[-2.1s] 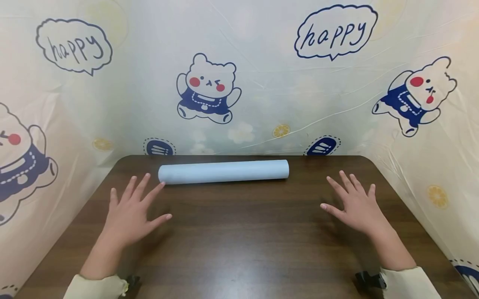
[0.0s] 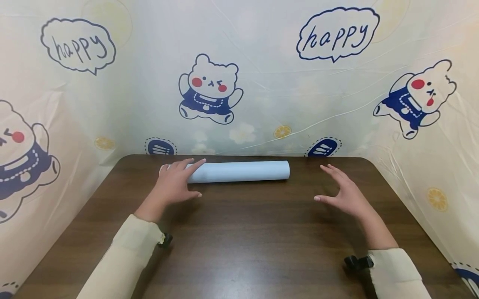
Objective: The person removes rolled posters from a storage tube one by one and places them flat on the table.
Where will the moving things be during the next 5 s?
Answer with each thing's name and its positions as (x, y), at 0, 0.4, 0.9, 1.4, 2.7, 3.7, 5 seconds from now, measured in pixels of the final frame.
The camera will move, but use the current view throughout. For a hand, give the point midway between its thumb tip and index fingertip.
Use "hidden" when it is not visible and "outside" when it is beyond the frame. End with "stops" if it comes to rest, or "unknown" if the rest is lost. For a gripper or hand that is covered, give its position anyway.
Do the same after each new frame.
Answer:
left hand: (196, 178) (205, 174) (211, 171) (211, 172) (204, 173) (204, 174) (220, 175)
right hand: (311, 183) (308, 184) (304, 181) (301, 178) (301, 183) (288, 180) (278, 179)

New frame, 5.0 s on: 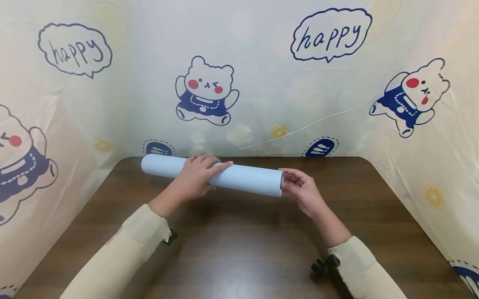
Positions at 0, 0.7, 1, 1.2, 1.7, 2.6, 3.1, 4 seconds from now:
light blue storage tube: (213, 174) (211, 175) (209, 177) (205, 177) (195, 178) (184, 181) (177, 182) (175, 182)
racing driver poster with white back: hidden hidden (278, 187) (279, 188) (279, 187) (289, 188) (293, 188) (291, 184)
left hand: (217, 176) (214, 177) (211, 179) (210, 180) (201, 180) (194, 183) stops
right hand: (275, 179) (266, 179) (267, 179) (267, 179) (277, 179) (300, 181) (310, 179) (289, 184)

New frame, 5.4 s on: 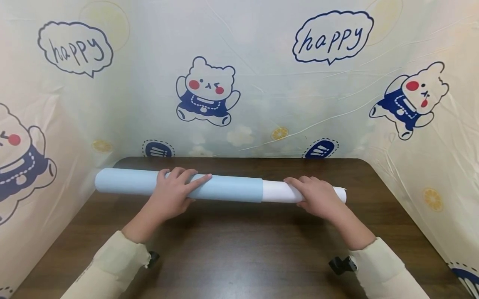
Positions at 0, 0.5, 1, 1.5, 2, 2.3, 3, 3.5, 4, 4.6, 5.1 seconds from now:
light blue storage tube: (180, 185) (175, 186) (169, 188) (164, 190) (162, 190) (161, 191) (164, 190) (169, 190) (169, 191) (157, 193) (151, 194)
racing driver poster with white back: (295, 192) (296, 193) (297, 194) (301, 194) (305, 195) (308, 196) (312, 197) (316, 197) (319, 197) (334, 197) (335, 194)
left hand: (196, 189) (191, 190) (185, 191) (180, 193) (178, 193) (177, 193) (180, 194) (185, 193) (186, 193) (173, 190) (169, 185)
right hand: (284, 193) (291, 194) (299, 195) (309, 196) (318, 196) (321, 197) (318, 198) (299, 196) (301, 197) (317, 194) (320, 190)

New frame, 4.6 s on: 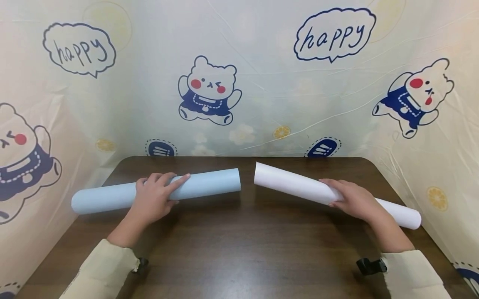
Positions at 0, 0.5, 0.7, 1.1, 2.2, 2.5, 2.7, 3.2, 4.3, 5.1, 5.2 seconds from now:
light blue storage tube: (159, 191) (153, 192) (147, 194) (136, 195) (111, 200) (107, 197) stops
racing driver poster with white back: (336, 196) (337, 192) (337, 191) (338, 188) (337, 191) (334, 185) (334, 186) (332, 187) (310, 176) (297, 181) (298, 183)
left hand: (175, 189) (171, 184) (167, 181) (157, 179) (131, 179) (127, 177) (125, 178) (124, 175) (204, 176) (218, 164) (217, 166)
right hand: (319, 193) (321, 189) (322, 187) (323, 184) (322, 185) (320, 181) (319, 182) (318, 183) (299, 177) (288, 183) (289, 184)

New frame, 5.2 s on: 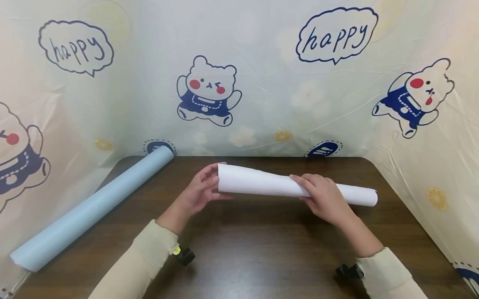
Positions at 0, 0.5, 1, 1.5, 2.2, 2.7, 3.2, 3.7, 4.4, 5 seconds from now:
racing driver poster with white back: (299, 187) (300, 189) (290, 194) (285, 191) (287, 197) (280, 197) (263, 203) (258, 212) (261, 216) (258, 218)
left hand: (217, 170) (222, 181) (240, 205) (243, 209) (253, 211) (256, 203) (251, 192) (249, 200) (249, 212) (245, 226)
right hand: (290, 188) (287, 190) (276, 196) (279, 190) (297, 186) (284, 181) (265, 185) (257, 199) (266, 204) (273, 206)

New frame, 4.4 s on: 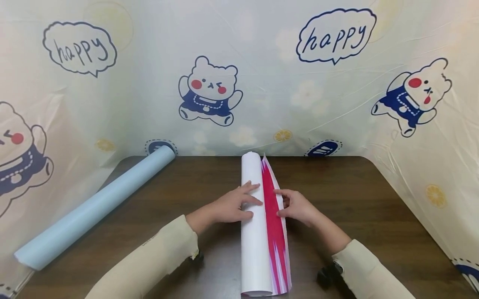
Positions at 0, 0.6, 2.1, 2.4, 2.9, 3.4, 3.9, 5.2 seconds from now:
racing driver poster with white back: (262, 214) (259, 216) (257, 216) (260, 215) (260, 216) (252, 216) (245, 216) (240, 220)
left hand: (251, 210) (247, 225) (203, 225) (202, 223) (189, 210) (166, 213) (151, 214) (141, 223)
right hand: (267, 202) (274, 205) (306, 206) (313, 207) (322, 207) (323, 208) (328, 219) (336, 231)

